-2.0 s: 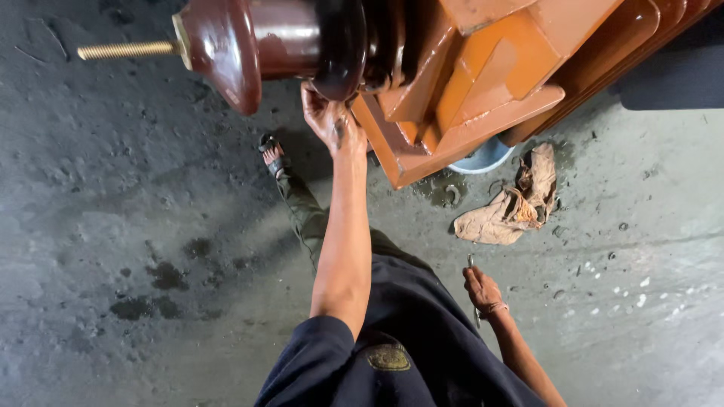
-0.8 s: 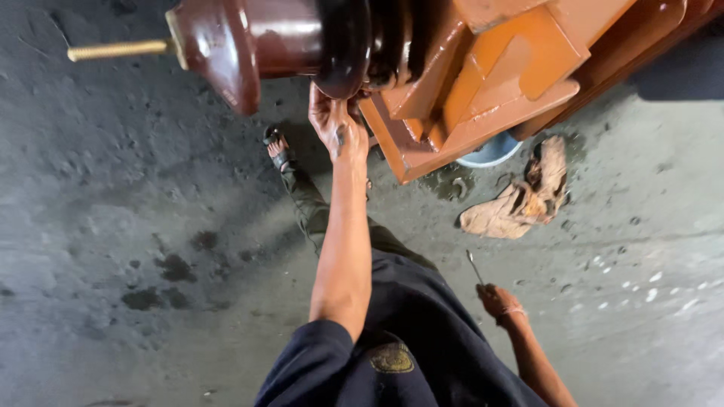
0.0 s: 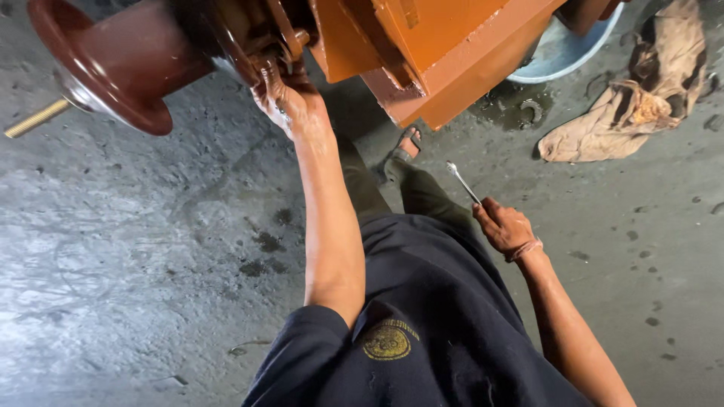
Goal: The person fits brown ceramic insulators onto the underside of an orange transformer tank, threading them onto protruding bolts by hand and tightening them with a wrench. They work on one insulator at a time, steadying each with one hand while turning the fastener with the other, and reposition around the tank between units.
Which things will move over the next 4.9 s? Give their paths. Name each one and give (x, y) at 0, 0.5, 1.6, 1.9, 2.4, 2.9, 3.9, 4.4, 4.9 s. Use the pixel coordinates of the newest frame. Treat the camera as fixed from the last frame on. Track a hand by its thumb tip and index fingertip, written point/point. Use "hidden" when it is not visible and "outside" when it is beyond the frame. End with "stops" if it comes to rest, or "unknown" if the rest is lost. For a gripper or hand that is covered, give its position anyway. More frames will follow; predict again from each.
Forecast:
steel open-ended wrench: (474, 197) (473, 206) (210, 185) (160, 177) (293, 64) (306, 68) (314, 102) outside (142, 45)
left hand: (267, 58)/(247, 47) (251, 58)/(245, 50) (204, 185)/(194, 169) (107, 158)/(112, 145) (184, 6)/outside outside (259, 26)/(227, 20) (296, 63)/(272, 59) (280, 50)/(265, 33)
right hand: (476, 208)/(483, 213) (476, 217)/(482, 220) (263, 173)/(257, 182) (341, 257)/(231, 263) (386, 139)/(338, 131) (380, 114)/(348, 119) (356, 146)/(328, 150) outside (160, 88)/(149, 103)

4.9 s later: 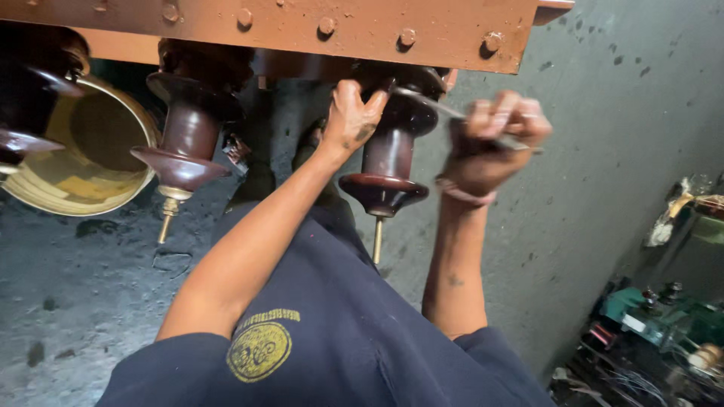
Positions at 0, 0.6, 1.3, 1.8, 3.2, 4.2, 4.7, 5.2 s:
steel open-ended wrench: (462, 116) (450, 105) (303, 107) (463, 140) (414, 124) (412, 118) stops
left hand: (381, 96)/(357, 98) (378, 88)/(348, 110) (360, 88)/(336, 100) (354, 76)/(336, 93) (353, 73)/(379, 53) (360, 83)/(378, 63) (363, 89)/(376, 68) (361, 90)/(374, 69)
right hand: (529, 108)/(501, 130) (504, 99)/(491, 119) (283, 128)/(286, 121) (477, 126)/(447, 147) (387, 111)/(396, 130) (405, 97)/(409, 123) stops

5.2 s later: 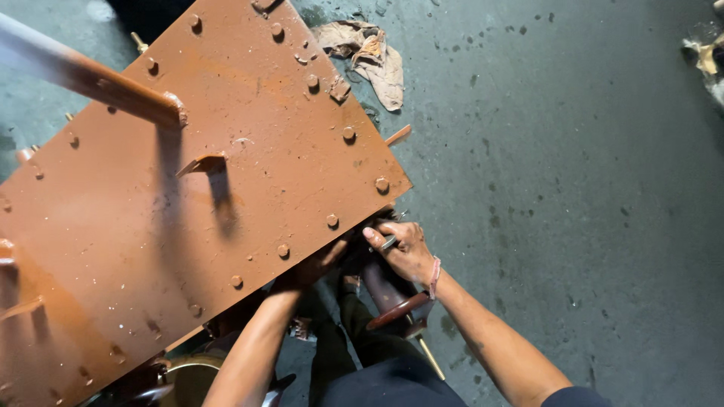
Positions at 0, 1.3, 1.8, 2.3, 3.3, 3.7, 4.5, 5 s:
steel open-ended wrench: (384, 239) (385, 241) (386, 242) (387, 241) (387, 242) (388, 240) (398, 238) (416, 225)
right hand: (366, 233)/(385, 245) (365, 235)/(386, 245) (366, 236)/(386, 245) (367, 236)/(385, 246) (367, 237)/(388, 248) (368, 234)/(389, 246) (380, 229)/(394, 242) (406, 213)/(404, 233)

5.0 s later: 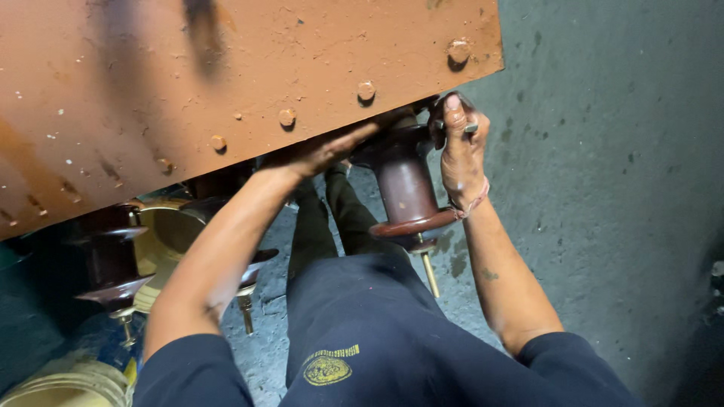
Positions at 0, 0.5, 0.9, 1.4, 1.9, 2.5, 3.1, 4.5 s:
steel open-ended wrench: (460, 122) (492, 154) (482, 154) (517, 139) (538, 139) (528, 143) (547, 150) (354, 189)
left hand: (361, 130)/(369, 94) (335, 148)/(320, 160) (327, 129)/(315, 136) (327, 110)/(311, 113) (295, 113)/(289, 139) (281, 116)/(284, 134) (326, 117)/(330, 96) (377, 167)/(375, 150)
right hand: (455, 102)/(440, 128) (531, 138)/(493, 155) (501, 127)/(465, 153) (531, 117)/(499, 140) (553, 117)/(520, 139) (537, 122)/(507, 145) (560, 128)/(534, 143) (544, 165)/(547, 163)

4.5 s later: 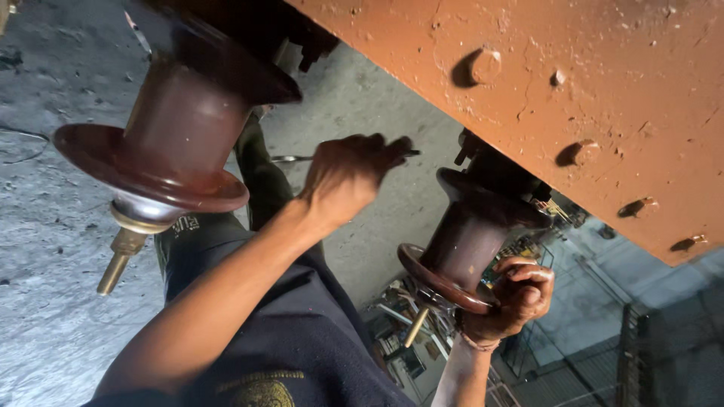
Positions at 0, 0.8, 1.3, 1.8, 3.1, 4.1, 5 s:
steel open-ended wrench: (345, 156) (364, 122) (348, 124) (336, 126) (358, 131) (355, 190) (361, 183)
left hand: (393, 161)/(406, 143) (421, 150)/(429, 135) (374, 145)/(386, 136) (408, 157)/(415, 138) (392, 130)/(394, 121) (368, 44)/(374, 41) (374, 43)/(364, 35)
right hand: (537, 297)/(515, 278) (501, 285)/(489, 278) (487, 275)/(481, 271) (468, 279)/(465, 277) (481, 265)/(472, 265) (356, 185)/(343, 188) (360, 179)/(345, 189)

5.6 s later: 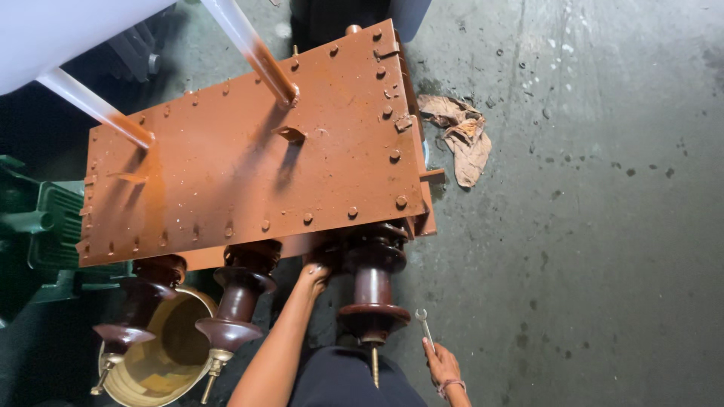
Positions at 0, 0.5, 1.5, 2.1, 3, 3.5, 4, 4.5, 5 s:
steel open-ended wrench: (430, 338) (438, 360) (432, 380) (427, 371) (424, 362) stops
left hand: (341, 259)/(329, 260) (336, 261)/(325, 261) (298, 265)/(289, 263) (296, 270)/(287, 266) (326, 258)/(319, 252) (330, 260)/(323, 253) (332, 256)/(326, 250) (328, 255)/(323, 249) (321, 259)/(316, 254)
right hand: (423, 334)/(427, 355) (430, 352)/(432, 374) (426, 371)/(422, 388) (420, 364)/(418, 383) (418, 359)/(421, 381) stops

